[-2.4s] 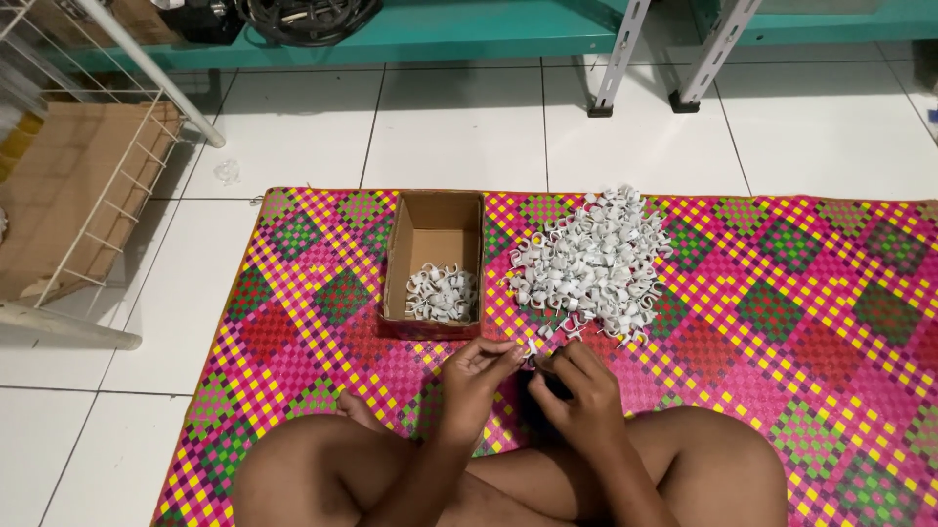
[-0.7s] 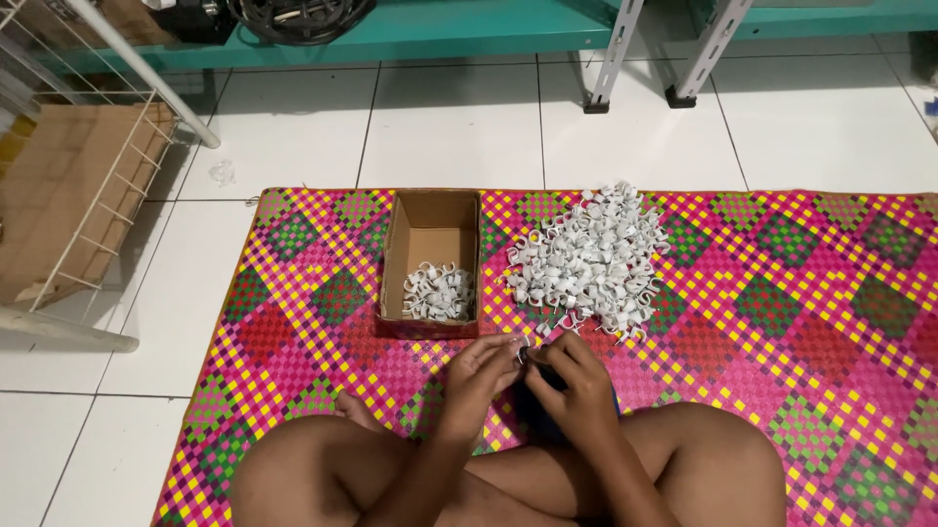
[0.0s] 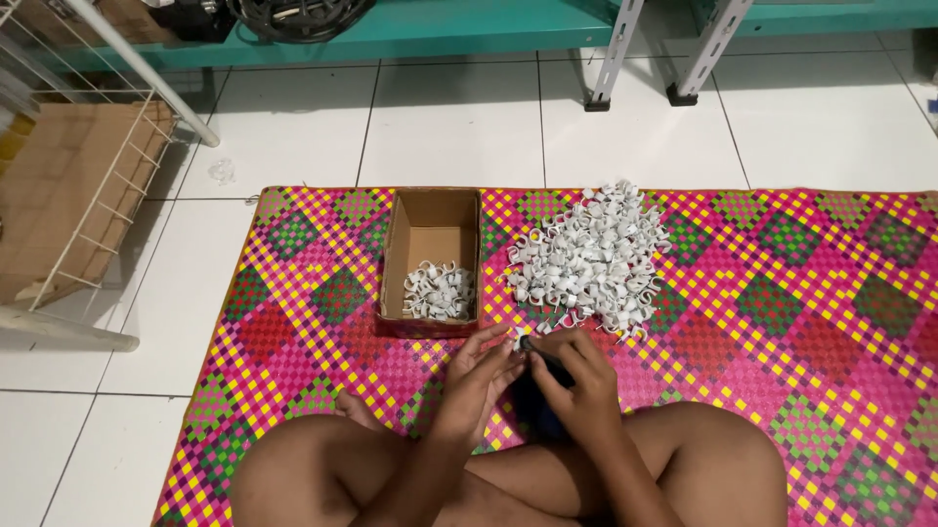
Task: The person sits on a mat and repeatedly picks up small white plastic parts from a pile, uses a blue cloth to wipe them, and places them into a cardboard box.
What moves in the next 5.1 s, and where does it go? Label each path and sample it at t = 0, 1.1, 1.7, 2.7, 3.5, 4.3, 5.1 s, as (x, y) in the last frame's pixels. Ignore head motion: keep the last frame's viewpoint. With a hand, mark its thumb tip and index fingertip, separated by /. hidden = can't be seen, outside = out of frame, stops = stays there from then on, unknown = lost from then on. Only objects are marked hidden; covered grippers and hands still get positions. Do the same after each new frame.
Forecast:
blue cloth: (547, 404) (546, 405) (547, 404) (544, 402) (571, 396) (539, 392) (536, 394)
white plastic clip: (520, 338) (523, 343) (525, 345) (494, 313) hidden hidden hidden
white plastic clip: (544, 328) (544, 328) (544, 328) (544, 328) hidden (518, 333) (518, 329)
left hand: (505, 349)/(509, 328) (507, 353)/(509, 340) (507, 354)/(512, 342) (491, 317)/(488, 309) (535, 333)/(544, 320) (503, 348)/(511, 329) (513, 351)/(512, 337)
right hand: (533, 362)/(533, 344) (530, 374)/(531, 361) (539, 370)/(541, 357) (540, 378)/(533, 360) (511, 452)/(495, 441) (529, 358)/(530, 345) (523, 358)/(525, 343)

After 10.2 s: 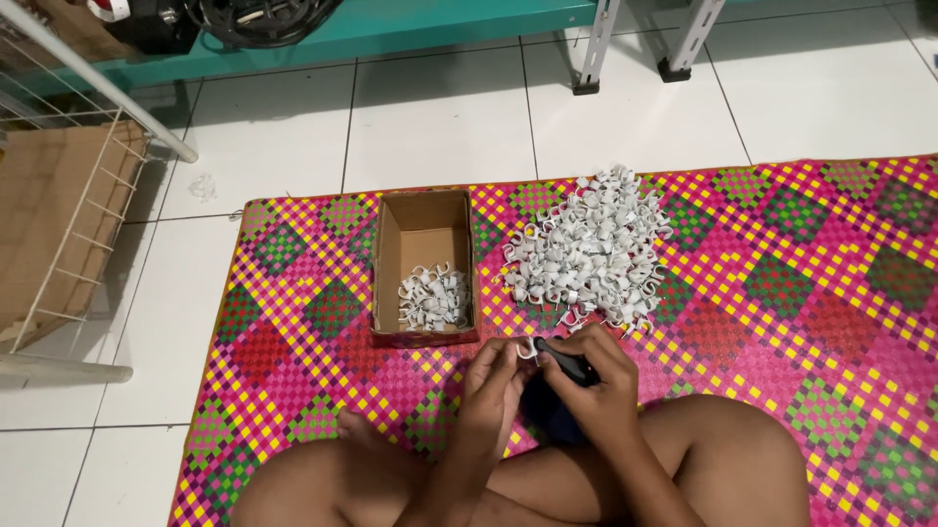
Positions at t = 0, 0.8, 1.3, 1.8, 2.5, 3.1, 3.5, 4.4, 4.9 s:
left hand: (512, 351)/(521, 353) (514, 355)/(527, 355) (511, 354)/(522, 351) (516, 354)/(526, 350) (510, 352)/(520, 348) (518, 357)/(521, 356) (523, 359)/(528, 331) (536, 368)/(533, 357) (536, 364)/(533, 347)

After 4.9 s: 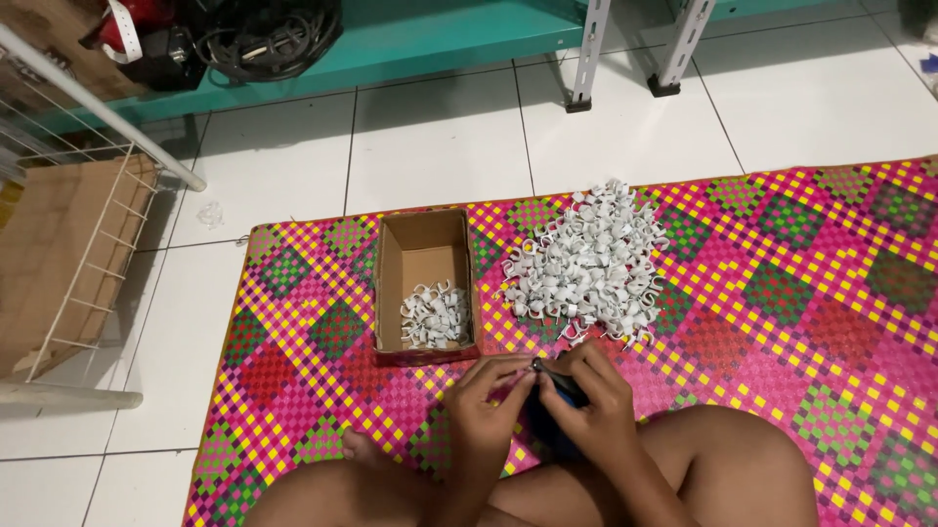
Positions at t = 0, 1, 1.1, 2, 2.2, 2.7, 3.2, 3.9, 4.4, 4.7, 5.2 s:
blue cloth: (551, 416) (552, 415) (553, 416) (550, 417) (551, 416) (555, 415) (552, 419) (577, 427) (589, 428) (596, 427) (556, 423)
white plastic clip: (535, 366) (531, 366) (529, 370) (519, 366) (527, 371) (534, 377) (533, 377) (425, 317) hidden hidden hidden
white plastic clip: (575, 332) (575, 332) (575, 332) (575, 332) (575, 332) (575, 332) (575, 332) (575, 332) (575, 332) (545, 345) (485, 372)
left hand: (533, 381)/(530, 364) (533, 384)/(524, 372) (529, 384)/(525, 372) (514, 380)/(506, 355) (521, 379)/(522, 356) (526, 382)/(533, 365) (524, 382)/(530, 363) (406, 326)/(418, 310) (557, 357)/(581, 334) (574, 357)/(584, 345) (483, 396)/(474, 370)
right hand: (544, 386)/(549, 371) (543, 381)/(550, 370) (536, 388)/(546, 379) (543, 390)/(546, 375) (543, 388)/(544, 376) (555, 382)/(548, 367) (550, 382)/(545, 368) (504, 481)/(490, 466) outside/(580, 513) (598, 515)/(574, 500) (550, 383)/(548, 373)

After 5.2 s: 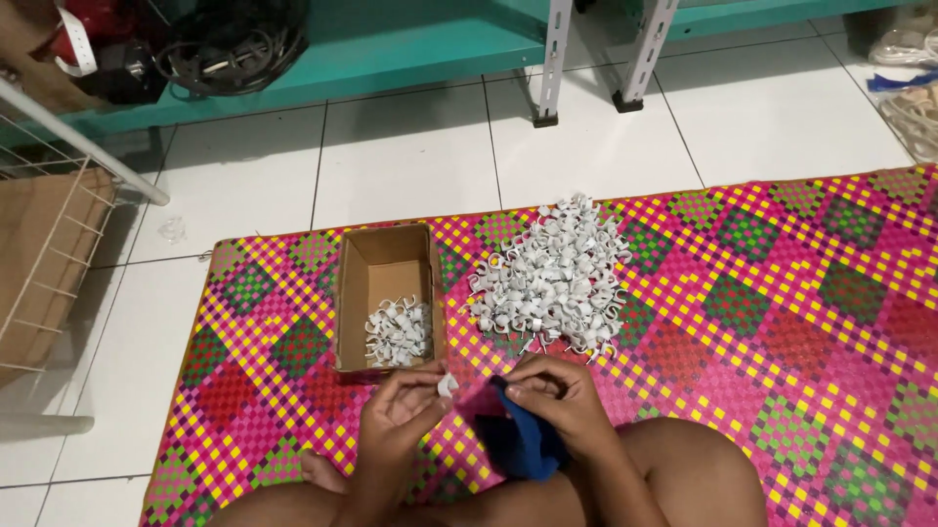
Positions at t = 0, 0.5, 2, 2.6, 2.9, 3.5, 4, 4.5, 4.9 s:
blue cloth: (519, 436) (495, 437) (511, 439) (497, 430) (500, 434) (513, 439) (499, 425) (513, 440) (516, 447)
white plastic clip: (447, 386) (476, 369) (493, 382) (486, 376) (484, 374) (493, 380) (485, 373) (495, 384) (499, 395)
left hand: (445, 411)/(436, 384) (468, 390)/(466, 367) (485, 399)/(488, 379) (485, 391)/(482, 366) (480, 387)/(481, 365) (485, 398)/(490, 373) (483, 386)/(482, 363) (483, 399)/(493, 379) (485, 412)/(495, 388)
right hand: (513, 395)/(511, 385) (489, 392)/(488, 380) (507, 395)/(498, 379) (489, 392)/(497, 378) (489, 395)/(492, 382) (508, 392)/(503, 389) (490, 389)/(497, 373) (510, 397)/(503, 394) (514, 406)/(507, 405)

